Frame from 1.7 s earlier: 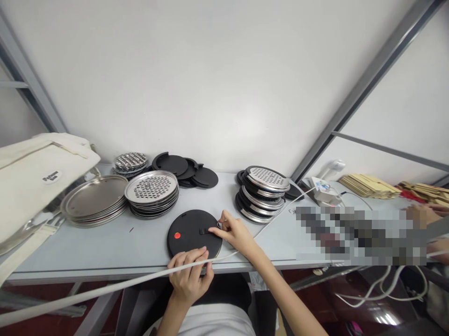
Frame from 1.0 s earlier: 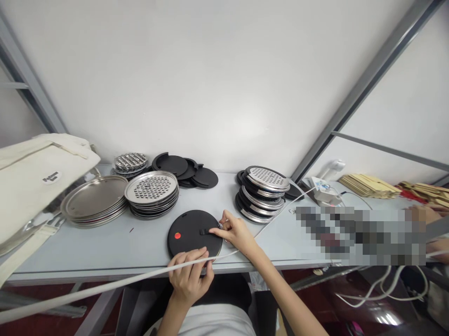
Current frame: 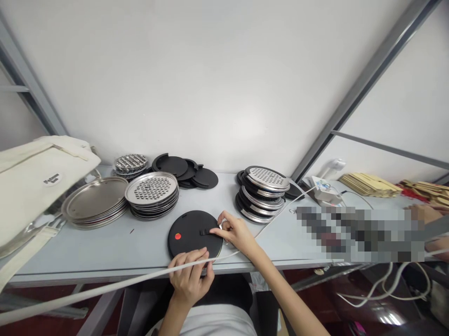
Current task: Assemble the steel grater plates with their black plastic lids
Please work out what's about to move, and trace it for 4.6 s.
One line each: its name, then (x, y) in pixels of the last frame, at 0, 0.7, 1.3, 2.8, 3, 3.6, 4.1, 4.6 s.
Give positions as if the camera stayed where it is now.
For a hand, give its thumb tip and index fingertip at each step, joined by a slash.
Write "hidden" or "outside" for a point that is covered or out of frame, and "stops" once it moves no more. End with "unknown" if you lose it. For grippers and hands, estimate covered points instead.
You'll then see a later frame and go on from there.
right hand: (211, 231)/(220, 229) (220, 219)/(220, 218) (222, 218)/(221, 214) (216, 223)/(219, 224) stops

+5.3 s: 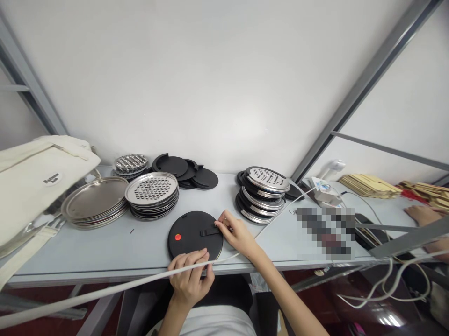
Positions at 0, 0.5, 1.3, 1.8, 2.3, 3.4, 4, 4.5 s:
small metal wire clip: (217, 224) (219, 222) (218, 223) (221, 219) (219, 220) (225, 215) (217, 223) (216, 225)
right hand: (218, 223)/(220, 227) (217, 224)/(219, 227) (217, 224)/(219, 225) (218, 222)/(219, 220) (220, 220)/(222, 224) (225, 216)/(222, 217) (220, 221)/(219, 223) (219, 223)/(219, 227)

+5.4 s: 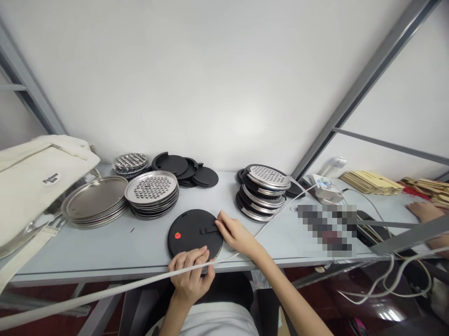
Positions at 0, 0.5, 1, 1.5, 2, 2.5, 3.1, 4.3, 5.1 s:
small metal wire clip: (217, 221) (217, 220) (217, 220) (219, 218) (219, 218) (220, 218) (222, 213) (221, 223) (221, 223)
left hand: (208, 258)/(210, 254) (209, 256)/(210, 254) (212, 252)/(211, 253) (213, 249)/(212, 249) (213, 249)/(212, 249) (213, 249)/(212, 249) (208, 252)/(211, 247) (207, 259)/(210, 256) (207, 260)/(209, 257)
right hand: (218, 223)/(221, 228) (218, 222)/(216, 225) (219, 220)/(217, 225) (220, 218)/(218, 223) (220, 218)/(218, 222) (221, 218)/(220, 223) (221, 217)/(219, 212) (222, 225)/(222, 225) (222, 225)/(222, 225)

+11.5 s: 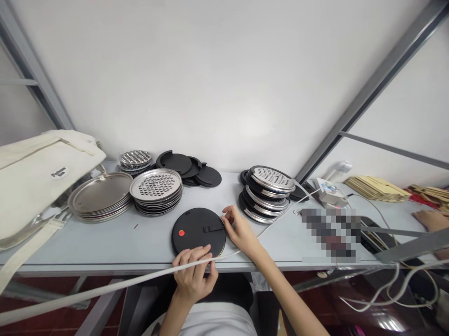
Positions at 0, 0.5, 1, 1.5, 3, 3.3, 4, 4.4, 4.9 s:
right hand: (224, 218)/(222, 216) (225, 218)/(223, 221) (225, 218)/(222, 222) (223, 217)/(220, 221) (221, 220)/(220, 223) (226, 216)/(223, 215) (224, 217)/(223, 220) (226, 215)/(226, 222) (221, 220)/(229, 230)

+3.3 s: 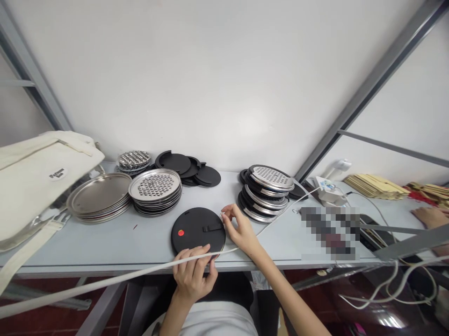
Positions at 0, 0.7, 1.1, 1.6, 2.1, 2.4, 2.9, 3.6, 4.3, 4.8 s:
right hand: (225, 216)/(222, 214) (223, 217)/(222, 220) (226, 215)/(226, 221) (220, 220)/(229, 229) (219, 221)/(224, 227) (221, 219)/(224, 225) (222, 218)/(223, 223) (219, 220)/(224, 228) stops

